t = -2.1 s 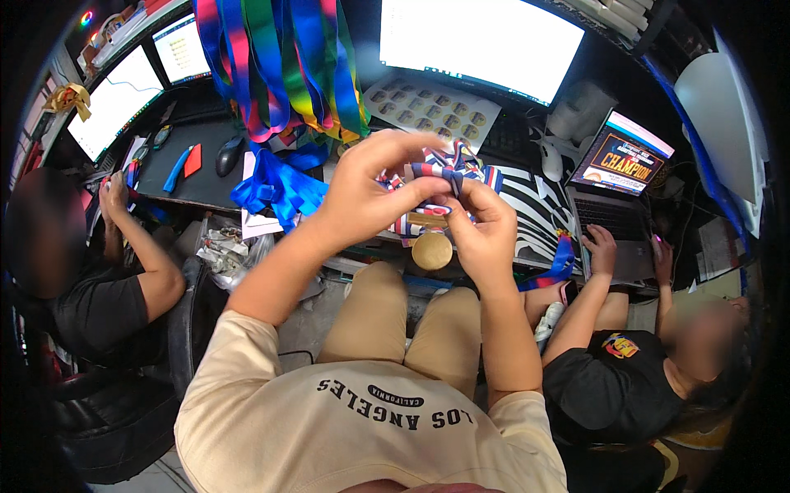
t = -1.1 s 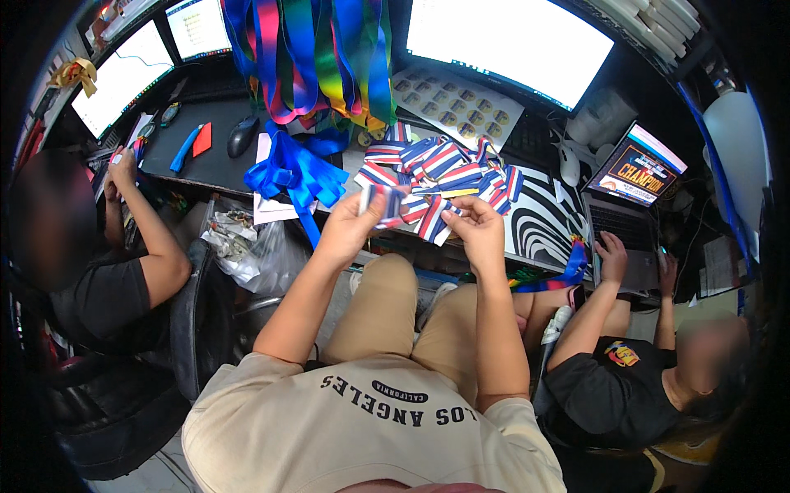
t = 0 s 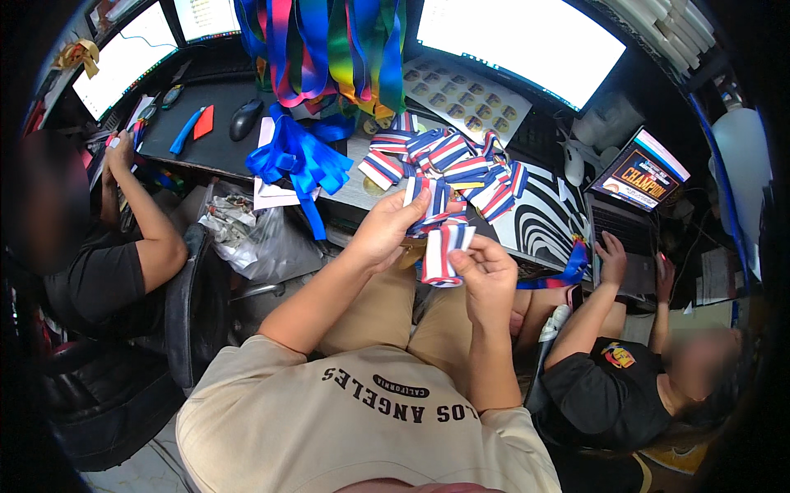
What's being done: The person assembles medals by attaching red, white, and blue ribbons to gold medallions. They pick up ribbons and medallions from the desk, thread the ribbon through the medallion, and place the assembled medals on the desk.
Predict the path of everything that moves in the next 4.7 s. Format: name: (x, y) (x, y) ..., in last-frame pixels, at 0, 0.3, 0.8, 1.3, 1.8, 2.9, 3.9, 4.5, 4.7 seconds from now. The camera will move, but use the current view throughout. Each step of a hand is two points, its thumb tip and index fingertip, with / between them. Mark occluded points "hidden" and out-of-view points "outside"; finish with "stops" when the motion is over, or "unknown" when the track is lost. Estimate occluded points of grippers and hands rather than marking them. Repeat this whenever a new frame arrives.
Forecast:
bunch of striped medal ribbons: (420, 205) (427, 210) (421, 197) (438, 215) (438, 206) (374, 220) (389, 211) (416, 219) (414, 218)
gold medal with striped ribbon: (446, 255) (443, 229) (456, 244) (466, 223) (461, 221) hidden hidden hidden hidden
gold medal with striped ribbon: hidden hidden hidden hidden hidden (515, 180) (503, 166) (432, 211) (430, 215)
left hand: (426, 188)/(447, 194) (430, 198)/(448, 203) (422, 175)/(444, 178) (436, 187)/(465, 190) (439, 189)/(462, 191) (376, 204)/(393, 200) (392, 194)/(408, 190) (416, 200)/(435, 193) (416, 209)/(433, 203)
right hand: (454, 251)/(458, 235) (456, 222)/(459, 212) (462, 241)/(463, 226) (472, 215)/(478, 205) (468, 217)/(473, 206) (485, 203)/(481, 180) (510, 168)/(506, 162) (434, 217)/(449, 204) (425, 224)/(443, 209)

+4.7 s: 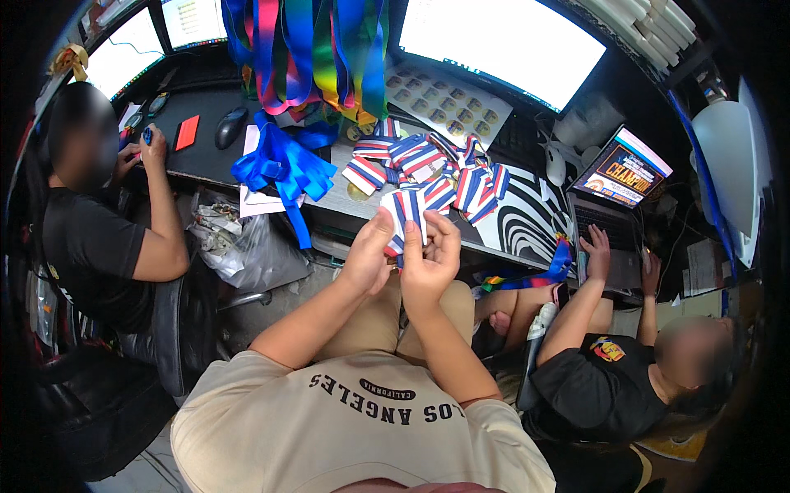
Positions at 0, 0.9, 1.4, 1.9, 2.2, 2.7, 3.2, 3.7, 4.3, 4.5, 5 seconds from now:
bunch of striped medal ribbons: (397, 222) (371, 215) (397, 220) (407, 240) (391, 212) (432, 178) (523, 168) (514, 160) (513, 160) (514, 161) (509, 165)
gold medal with striped ribbon: (497, 184) (487, 184) (432, 262) (413, 244) hidden hidden hidden hidden hidden hidden hidden
left hand: (399, 213)/(416, 207) (375, 198)/(384, 189) (405, 209)/(418, 202) (408, 226)/(429, 225) (396, 207)/(411, 199) (439, 175)/(453, 175) (527, 162)/(532, 167) (522, 153)/(526, 151) (519, 154)/(526, 150) (518, 156)/(524, 151) (513, 159)/(519, 158)
right hand: (409, 227)/(426, 212) (489, 188)/(491, 174) (456, 246)/(451, 230) (412, 226)/(410, 203) (437, 214)/(440, 193) (445, 223)/(445, 216) (524, 203)/(527, 200) (509, 205)/(518, 201) (511, 202)/(520, 193) (506, 206)/(516, 197) (513, 209)/(519, 204)

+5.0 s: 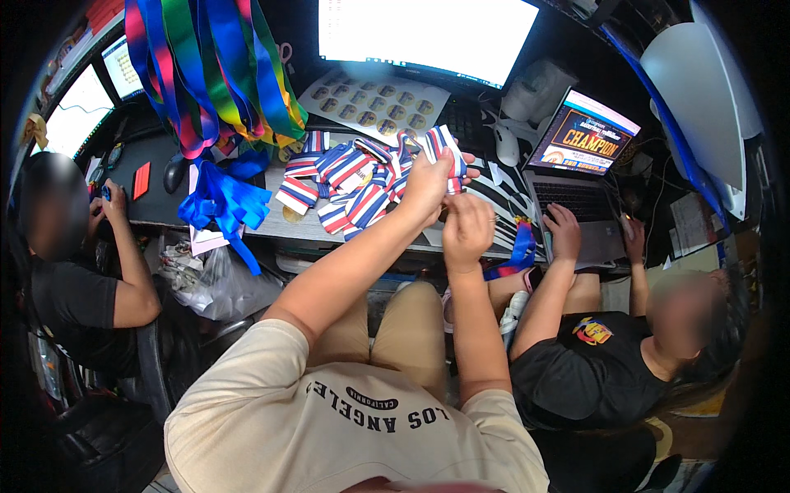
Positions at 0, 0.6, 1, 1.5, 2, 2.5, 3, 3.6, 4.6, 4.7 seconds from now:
bunch of striped medal ribbons: (443, 155) (425, 148) (408, 154) (427, 165) (449, 166) (438, 163) (399, 138) (420, 172) (423, 161) (420, 159)
gold medallion: hidden hidden hidden hidden hidden hidden hidden (423, 215) (457, 217) (457, 217)
left hand: (447, 148)/(456, 146) (423, 135)/(431, 128) (399, 140)/(419, 135) (425, 153)/(444, 154) (445, 151)/(458, 149) (434, 147)/(446, 144) (386, 118)/(405, 111) (413, 153)/(438, 149) (413, 140)/(433, 137) (410, 139)/(430, 135)
right hand: (455, 202)/(460, 195) (458, 204)/(466, 204) (445, 196)/(452, 182) (449, 207)/(446, 198) (452, 212)/(465, 202) (462, 209)/(469, 207) (460, 201)/(470, 193) (440, 205)/(442, 196) (463, 211)/(474, 206) (467, 209)/(478, 205)

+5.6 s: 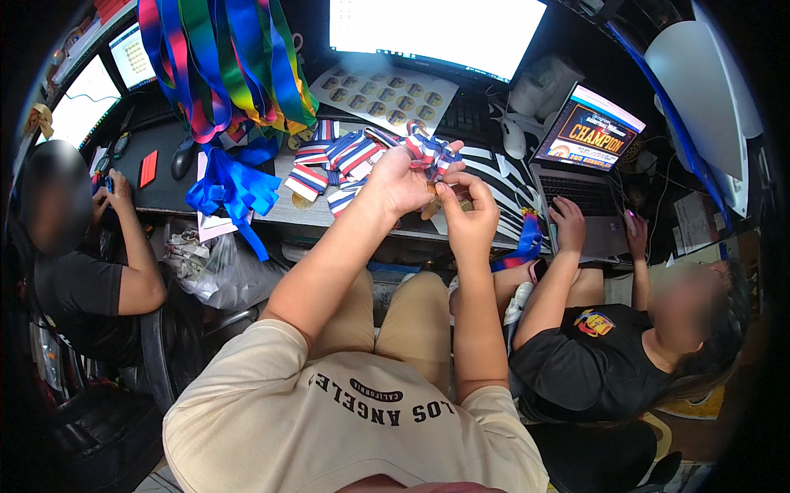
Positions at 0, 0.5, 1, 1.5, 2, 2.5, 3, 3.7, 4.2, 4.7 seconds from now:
bunch of striped medal ribbons: (431, 154) (442, 167) (447, 171) (458, 168) (432, 159) (354, 224) (182, 253) (391, 312) (393, 315) (418, 375)
gold medallion: hidden (443, 214) (446, 218) (449, 222) (452, 226) (471, 203) hidden hidden hidden hidden
left hand: (423, 140)/(451, 143) (434, 150)/(466, 156) (441, 153)/(466, 155) (456, 142)/(482, 146) (424, 132)/(451, 131) (357, 210)/(375, 216) (181, 248)/(177, 248) (389, 320)/(384, 302) (383, 324)/(377, 316) (386, 331)/(399, 316)
right hand: (439, 186)/(447, 176) (454, 200)/(455, 195) (453, 215)/(449, 207) (459, 208)/(475, 201) (458, 223)/(472, 209) (483, 192)/(487, 183) (495, 214)/(502, 204) (388, 316)/(388, 299) (395, 316)/(397, 312) (426, 394)/(434, 379)

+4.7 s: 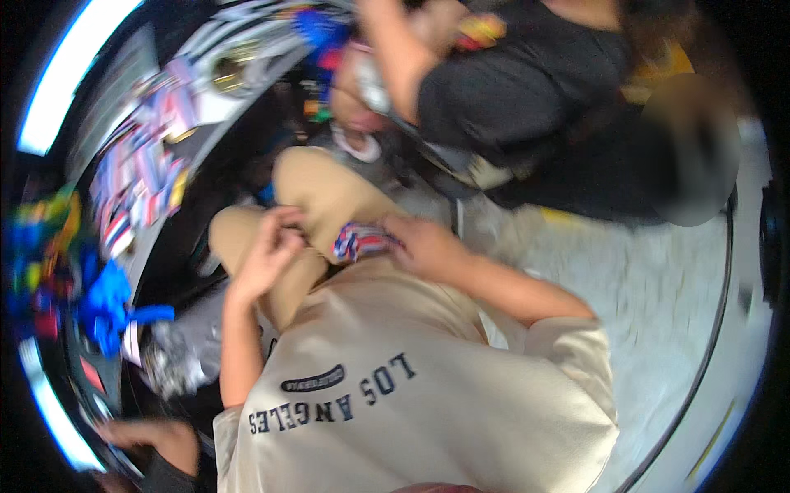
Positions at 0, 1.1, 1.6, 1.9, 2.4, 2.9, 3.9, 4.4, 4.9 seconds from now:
bunch of striped medal ribbons: (363, 242) (489, 274) (418, 249) (426, 252) (453, 253) hidden hidden hidden hidden
bunch of gold medals with striped ribbons: hidden hidden hidden hidden hidden hidden (120, 181) (139, 222) (104, 245)
gold medal with striped ribbon: hidden hidden hidden hidden (186, 71) (186, 71) (190, 66) (194, 63) (161, 41)
left hand: (297, 239)/(295, 213) (259, 223)/(259, 214) (262, 223)/(262, 215) (264, 223)/(265, 215) (277, 202)/(274, 188) (212, 129)/(191, 83) (122, 185)/(104, 179) (138, 218)/(109, 202) (99, 245)/(84, 214)
right hand: (390, 249)/(381, 229) (475, 282)/(475, 281) (419, 277)/(418, 270) (429, 282)/(427, 277) (450, 254)/(446, 246) (354, 196)/(364, 169) (203, 66)/(196, 54) (207, 59)/(203, 59) (174, 2)/(156, 12)

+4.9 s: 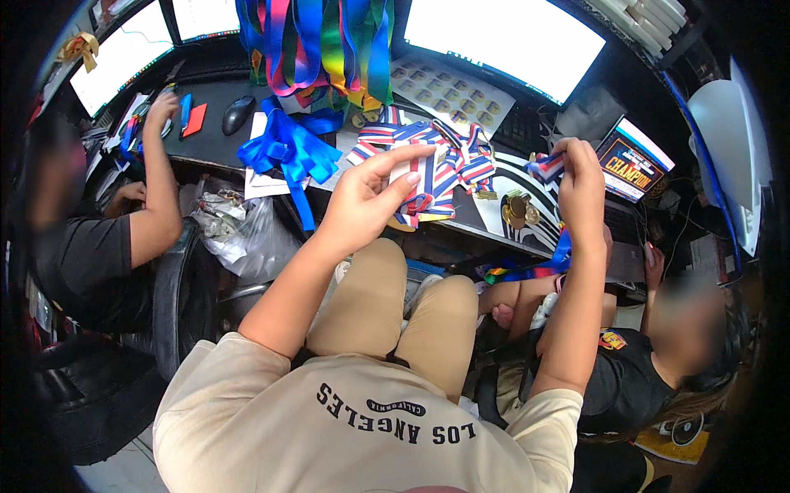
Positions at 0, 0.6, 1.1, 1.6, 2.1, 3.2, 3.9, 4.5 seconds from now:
bunch of gold medals with striped ribbons: (415, 181) (432, 220) (399, 238) (397, 234) (405, 230) (429, 174) (403, 215) (393, 221)
gold medal with striped ribbon: (544, 169) (451, 218) hidden hidden hidden hidden hidden hidden
gold medal with striped ribbon: hidden hidden (476, 170) (473, 172) (475, 172) (500, 186) (409, 230) hidden
left hand: (418, 178)/(432, 153) (440, 201)/(451, 180) (403, 235)/(401, 201) (397, 227)/(402, 215) (406, 224)/(411, 210) (435, 172)/(433, 153) (405, 198)/(400, 184) (394, 212)/(391, 203)
right hand: (569, 163)/(561, 152) (464, 194)/(457, 176) (471, 194)/(477, 181) (464, 186)/(479, 168) (470, 183)/(482, 172) (503, 176)/(516, 169) (436, 208)/(433, 188) (479, 160)/(494, 150)

